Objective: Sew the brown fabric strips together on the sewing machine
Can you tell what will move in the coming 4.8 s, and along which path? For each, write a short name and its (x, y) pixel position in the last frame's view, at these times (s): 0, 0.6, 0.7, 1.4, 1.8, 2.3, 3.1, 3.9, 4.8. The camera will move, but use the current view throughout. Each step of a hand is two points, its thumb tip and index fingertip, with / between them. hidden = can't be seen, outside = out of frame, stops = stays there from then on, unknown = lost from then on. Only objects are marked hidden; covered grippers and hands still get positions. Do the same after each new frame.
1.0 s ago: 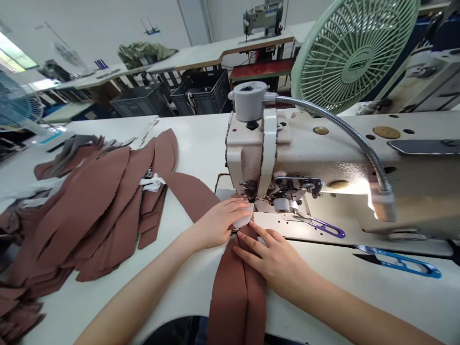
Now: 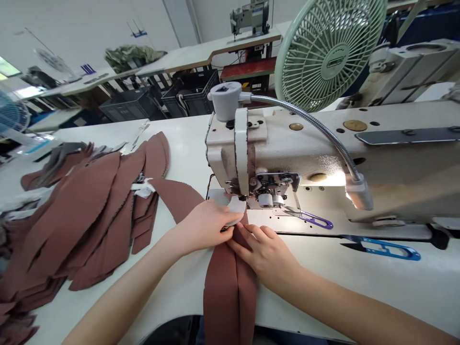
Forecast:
brown two-strip fabric panel: (230, 290) (227, 285) (227, 285) (227, 285) (223, 284) (212, 283) (210, 277) (225, 259) (232, 245)
curved brown fabric piece with grey back: (181, 199) (188, 207) (188, 208) (192, 210) (191, 217) (186, 225) (184, 239) (220, 259) (216, 191)
left hand: (230, 222)/(235, 222) (236, 211)/(237, 216) (236, 211)/(238, 215) (235, 218)/(235, 226) (237, 213)/(238, 221) (236, 215)/(236, 223) (235, 219)/(237, 225) (231, 217)/(236, 221) (233, 212)/(238, 216)
right hand: (244, 252)/(229, 237) (240, 237)/(232, 223) (240, 238)/(233, 224) (238, 249)/(233, 230) (238, 250)/(232, 233) (239, 247)/(234, 234) (242, 243)/(235, 232) (245, 243)/(237, 234) (247, 235)/(239, 228)

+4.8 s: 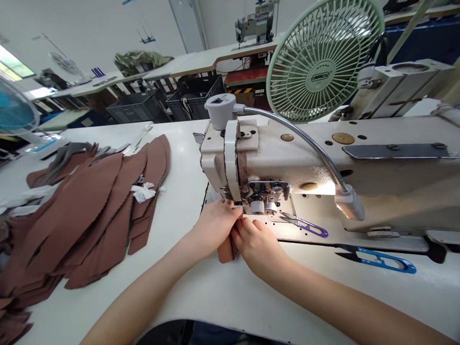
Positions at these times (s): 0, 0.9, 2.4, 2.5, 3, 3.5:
brown two-strip fabric panel: (226, 249) (224, 236) (219, 173) (219, 173) (219, 168) (211, 177)
curved brown fabric piece with grey back: (213, 195) (200, 159) (203, 159) (202, 159) (204, 159) (199, 177)
left hand: (229, 216)/(233, 221) (227, 219)/(231, 222) (232, 199)/(235, 206) (233, 199)/(236, 205) (232, 198)/(235, 203) (216, 211)/(216, 215)
right hand: (242, 240)/(235, 233) (237, 235)/(231, 226) (224, 235)/(225, 213) (224, 235)/(225, 213) (224, 235)/(224, 217) (223, 247)/(213, 239)

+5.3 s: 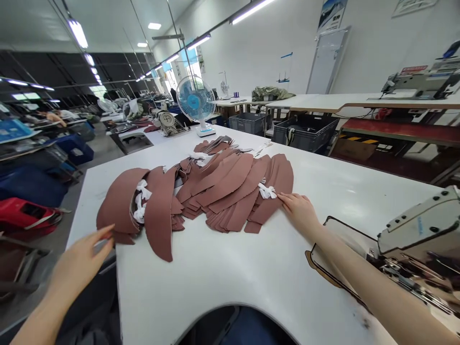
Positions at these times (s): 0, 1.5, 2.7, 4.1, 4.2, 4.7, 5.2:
long brown fabric strip: (266, 203) (312, 294) (324, 321) (331, 319) (329, 319) (333, 318) (331, 315)
narrow brown fabric strip with grey back: hidden (295, 202) (275, 253) (281, 249) (281, 249) (289, 249) (288, 248)
right hand: (282, 203)/(277, 198) (327, 313)/(314, 285) (349, 326)/(335, 300) (360, 320)/(344, 295) (360, 321)/(344, 294) (361, 330)/(343, 300) (364, 327)/(345, 296)

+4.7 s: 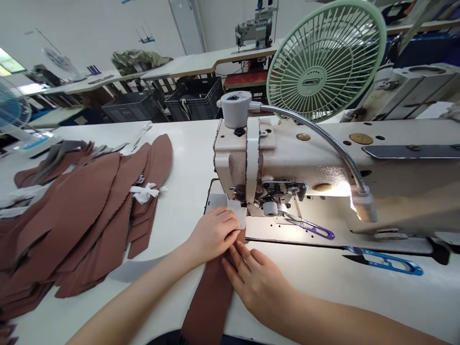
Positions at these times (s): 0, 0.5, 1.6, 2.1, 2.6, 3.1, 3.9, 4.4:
long brown fabric strip: (212, 292) (210, 291) (208, 305) (211, 301) (199, 305) (204, 301) (203, 279) (211, 273)
narrow brown fabric strip with grey back: (151, 266) (153, 264) (187, 295) (196, 303) (219, 292) (227, 263) (237, 233) (240, 214)
left hand: (236, 226)/(236, 233) (237, 217)/(237, 223) (234, 244)/(246, 230) (232, 249)/(246, 232) (229, 252)/(248, 238) (227, 246)/(244, 237) (231, 226)/(237, 225) (230, 229)/(234, 229)
right hand: (235, 277)/(224, 260) (235, 275)/(225, 256) (225, 273)/(222, 257) (225, 273)/(222, 256) (224, 273)/(221, 256) (224, 273)/(222, 253) (219, 270)/(215, 258) (223, 270)/(220, 256)

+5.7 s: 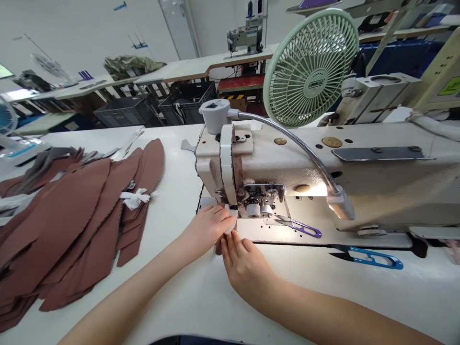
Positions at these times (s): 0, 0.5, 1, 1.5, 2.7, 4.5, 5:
long brown fabric strip: (219, 246) (221, 233) (201, 158) (205, 166) hidden (169, 291) (180, 291)
narrow brown fabric strip with grey back: (231, 220) (190, 146) (190, 145) (198, 147) hidden (163, 339) (191, 307)
curved brown fabric piece with grey back: hidden hidden hidden hidden hidden (155, 237) (181, 209)
left hand: (220, 225)/(224, 228) (222, 218)/(229, 222) (226, 215)/(231, 220) (230, 210)/(232, 216) unknown
right hand: (229, 258)/(221, 242) (229, 253)/(221, 237) (228, 251)/(218, 234) (223, 241)/(219, 223) (224, 240)/(213, 226) (202, 260)/(186, 245) (213, 244)/(201, 225)

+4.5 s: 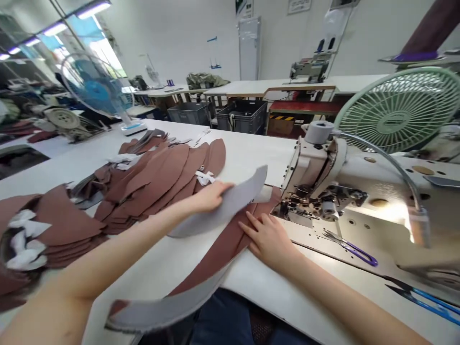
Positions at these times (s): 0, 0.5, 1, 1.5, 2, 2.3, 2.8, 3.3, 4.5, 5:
long brown fabric strip: (223, 251) (231, 256) (253, 282) (259, 276) (260, 276) (264, 276) (266, 273) (264, 272) (260, 268) (260, 267)
narrow brown fabric strip with grey back: (216, 283) (238, 271) (273, 289) (280, 285) (282, 286) (285, 285) (287, 282) (285, 284) (274, 277) (274, 276)
curved brown fabric piece with grey back: (223, 206) (244, 193) (231, 196) (234, 189) (234, 190) (237, 189) (238, 188) (233, 190) (238, 204) (242, 206)
left hand: (216, 198)/(232, 183) (239, 192)/(245, 193) (261, 224)/(266, 228) (264, 226)/(278, 225) (263, 224)/(278, 223) (269, 222)/(283, 221) (270, 219)/(284, 220) (275, 221)/(278, 226) (282, 216)/(280, 222) (278, 220)/(276, 229)
right hand: (251, 239)/(240, 223) (261, 230)/(253, 212) (269, 261)/(253, 244) (273, 262)/(259, 252) (278, 260)/(262, 248) (281, 256)/(265, 244) (283, 253)/(267, 240) (279, 257)/(265, 243) (271, 254)/(268, 231) (273, 253)/(271, 235)

